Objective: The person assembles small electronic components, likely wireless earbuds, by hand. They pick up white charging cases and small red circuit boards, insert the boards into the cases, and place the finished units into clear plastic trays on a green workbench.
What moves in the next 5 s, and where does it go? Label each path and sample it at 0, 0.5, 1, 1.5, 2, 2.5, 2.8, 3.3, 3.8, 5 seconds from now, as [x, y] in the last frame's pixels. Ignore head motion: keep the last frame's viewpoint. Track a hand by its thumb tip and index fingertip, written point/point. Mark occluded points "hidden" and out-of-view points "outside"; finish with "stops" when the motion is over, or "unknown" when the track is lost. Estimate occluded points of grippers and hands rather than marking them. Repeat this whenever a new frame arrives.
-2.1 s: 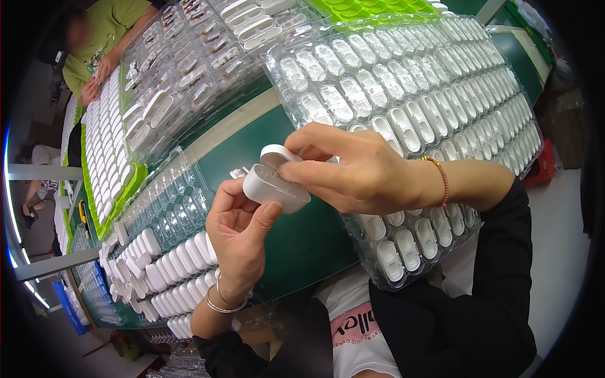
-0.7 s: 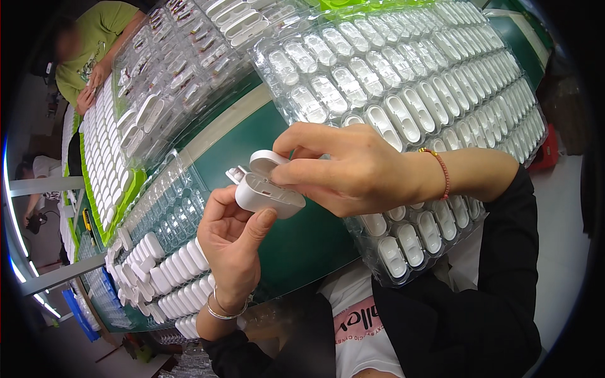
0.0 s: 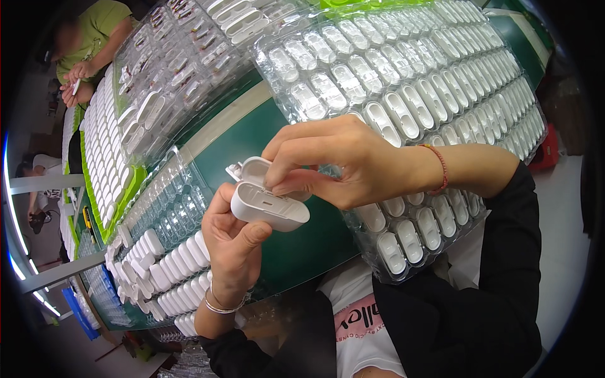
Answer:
white charging case with hinged lid: [268, 200] [229, 225] [221, 290] [240, 280] [243, 276] [247, 263] [247, 259] [248, 260] stops
white earbud insert with circuit board: [234, 171] [234, 171] [234, 171] [256, 175] [264, 184] [262, 182] [233, 229] [227, 263] [229, 263] [234, 263]
left hand: [265, 220]/[247, 198] [259, 239]/[201, 206] [249, 293]/[191, 294] [269, 284]/[209, 284] [271, 283]/[212, 279] [275, 269]/[216, 270] [274, 262]/[218, 265] [272, 259]/[214, 268] [277, 260]/[216, 268] [280, 258]/[219, 268]
right hand: [289, 189]/[279, 183] [240, 230]/[249, 224] [247, 160]/[249, 156] [259, 161]/[256, 164] [262, 169]/[264, 176] [260, 179]/[265, 173] [240, 223]/[241, 217] [253, 260]/[233, 259] [256, 263]/[238, 262] [260, 261]/[245, 262]

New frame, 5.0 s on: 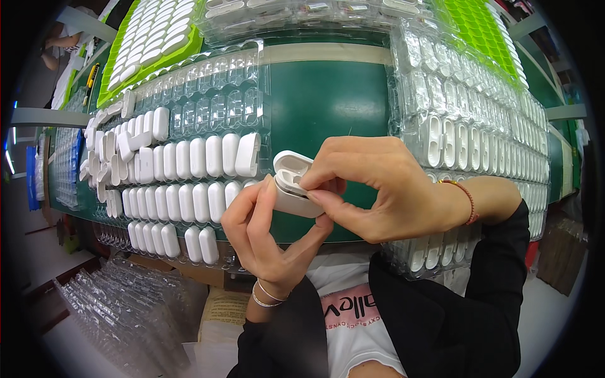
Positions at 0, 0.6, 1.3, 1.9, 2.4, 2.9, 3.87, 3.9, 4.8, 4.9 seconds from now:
white charging case with hinged lid: [297, 192] [302, 190] [307, 191] [309, 195] [316, 190] [285, 203] [316, 289] [317, 289] [319, 270] [321, 272]
white earbud insert with circuit board: [294, 182] [298, 183] [303, 184] [304, 186] [312, 182] [286, 214] hidden hidden [324, 275] [326, 277]
left hand: [322, 205]/[270, 180] [323, 203]/[276, 177] [343, 206]/[279, 179] [344, 207]/[280, 182] [342, 202]/[289, 173] [340, 210]/[233, 212] [314, 294]/[315, 279] [314, 293]/[314, 278] [314, 273]/[323, 272] [316, 279]/[324, 273]
right hand: [320, 195]/[310, 188] [325, 192]/[315, 187] [334, 198]/[331, 190] [336, 200]/[333, 193] [342, 189]/[331, 185] [327, 190]/[301, 135] [329, 292]/[327, 284] [329, 291]/[327, 283] [327, 289]/[326, 278] [329, 288]/[329, 273]

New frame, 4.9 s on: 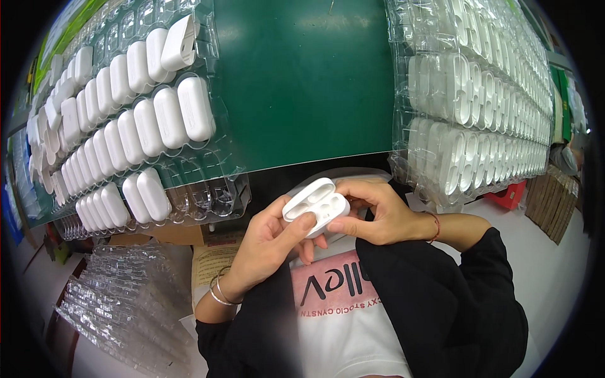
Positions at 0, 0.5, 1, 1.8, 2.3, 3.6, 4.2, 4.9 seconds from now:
white charging case with hinged lid: [316, 207] [324, 242] [234, 233] hidden hidden hidden hidden hidden
white earbud insert with circuit board: [322, 213] [328, 242] hidden hidden hidden hidden hidden hidden
white case body shell: hidden hidden hidden hidden hidden [158, 27] outside outside
white oval case lid: hidden hidden hidden hidden hidden [531, 44] hidden outside
left hand: [308, 217]/[317, 208] [292, 229]/[297, 206] [233, 216]/[247, 164] unknown
right hand: [329, 227]/[324, 207] [338, 250]/[337, 227] [313, 222]/[289, 185] [310, 186]/[306, 181] [306, 185]/[301, 178] [526, 40]/[526, 43] unknown

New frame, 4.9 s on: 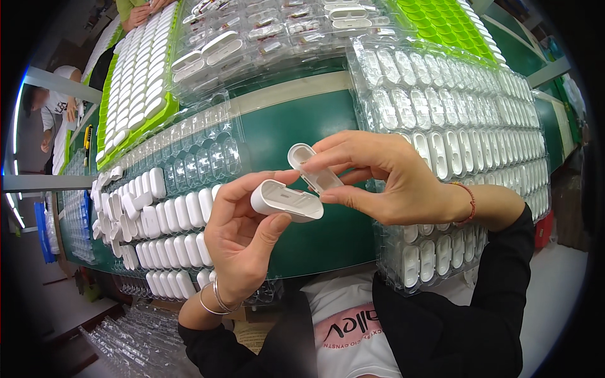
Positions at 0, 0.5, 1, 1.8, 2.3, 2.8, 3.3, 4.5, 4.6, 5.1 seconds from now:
white case body shell: [287, 201] [299, 213] [290, 202] [314, 211] [280, 193] [182, 53] [189, 48] stops
white oval case lid: [315, 168] [318, 169] [315, 172] [318, 179] [282, 164] [178, 37] [186, 40] stops
white case body shell: hidden hidden hidden hidden hidden [124, 202] [124, 202] [300, 186] [302, 187] [313, 193]
white oval case lid: hidden hidden hidden hidden hidden hidden hidden [498, 104] [500, 103] [376, 111]
left hand: [284, 217]/[266, 174] [295, 230]/[280, 185] [284, 211]/[269, 172] [313, 226]/[294, 190] [276, 210]/[257, 185] unknown
right hand: [332, 196]/[308, 167] [333, 194]/[311, 169] [333, 189]/[309, 167] [345, 192]/[322, 187] [319, 213]/[306, 190] [197, 46]/[193, 43] [207, 32]/[208, 30] [499, 110]/[506, 115] [501, 112]/[508, 116] [390, 130]/[392, 126]

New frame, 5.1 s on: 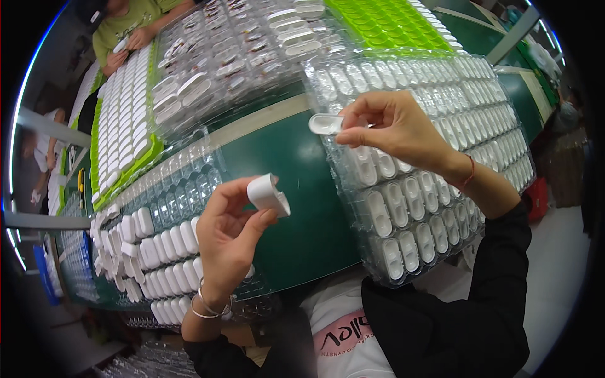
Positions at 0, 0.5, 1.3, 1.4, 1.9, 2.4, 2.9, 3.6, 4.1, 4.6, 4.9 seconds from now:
white case body shell: [268, 196] [249, 203] [257, 213] [258, 213] [253, 212] [268, 209] [275, 209] [231, 208] [198, 59] [166, 91] [167, 93]
white oval case lid: [328, 124] [275, 181] [284, 193] [284, 193] [282, 191] [285, 191] [281, 177] [236, 182] [197, 45] [163, 84] [164, 86]
left hand: [272, 212]/[258, 181] [254, 211]/[240, 181] [262, 225]/[245, 191] [262, 225]/[245, 192] [257, 225]/[241, 192] [266, 220]/[254, 190] [279, 223]/[259, 195] [240, 220]/[220, 199] [236, 269]/[224, 254] [227, 276]/[215, 264] [130, 238]/[124, 235]
right hand: [342, 137]/[346, 134] [288, 188]/[259, 160] [295, 210]/[256, 174] [294, 210]/[257, 175] [294, 206]/[255, 175] [294, 198]/[255, 174] [297, 198]/[253, 177] [268, 221]/[248, 208] [220, 53]/[214, 53] [179, 84]/[177, 83] [219, 82]/[214, 83]

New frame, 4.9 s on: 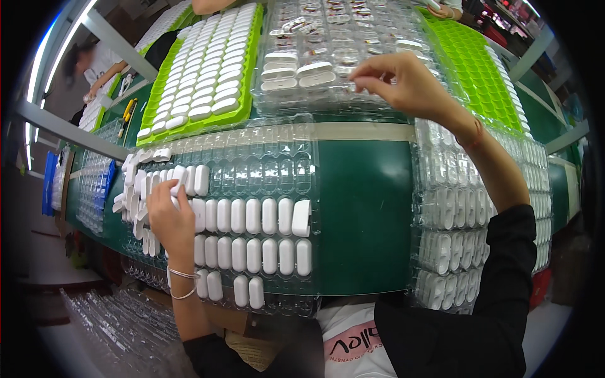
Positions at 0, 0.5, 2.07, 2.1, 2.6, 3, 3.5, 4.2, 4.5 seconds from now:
white case body shell: hidden [192, 152] [344, 216] [347, 217] [364, 221] [368, 221] [371, 235] [334, 151] [300, 39]
white oval case lid: hidden hidden [390, 204] [390, 205] [383, 207] [382, 202] [381, 216] [339, 128] [299, 26]
left hand: [179, 189]/[173, 183] [194, 156]/[187, 134] [340, 221]/[335, 204] [345, 221]/[338, 204] [364, 227]/[355, 202] [368, 229]/[358, 204] [370, 241]/[360, 218] [324, 227]/[311, 195] [301, 260]/[294, 238]
right hand: [360, 83]/[351, 80] [518, 168]/[517, 165] [393, 211]/[387, 198] [393, 211]/[387, 199] [387, 220]/[386, 211] [387, 221]/[387, 214] [390, 231]/[390, 227] [353, 162]/[349, 155] [314, 39]/[309, 38]

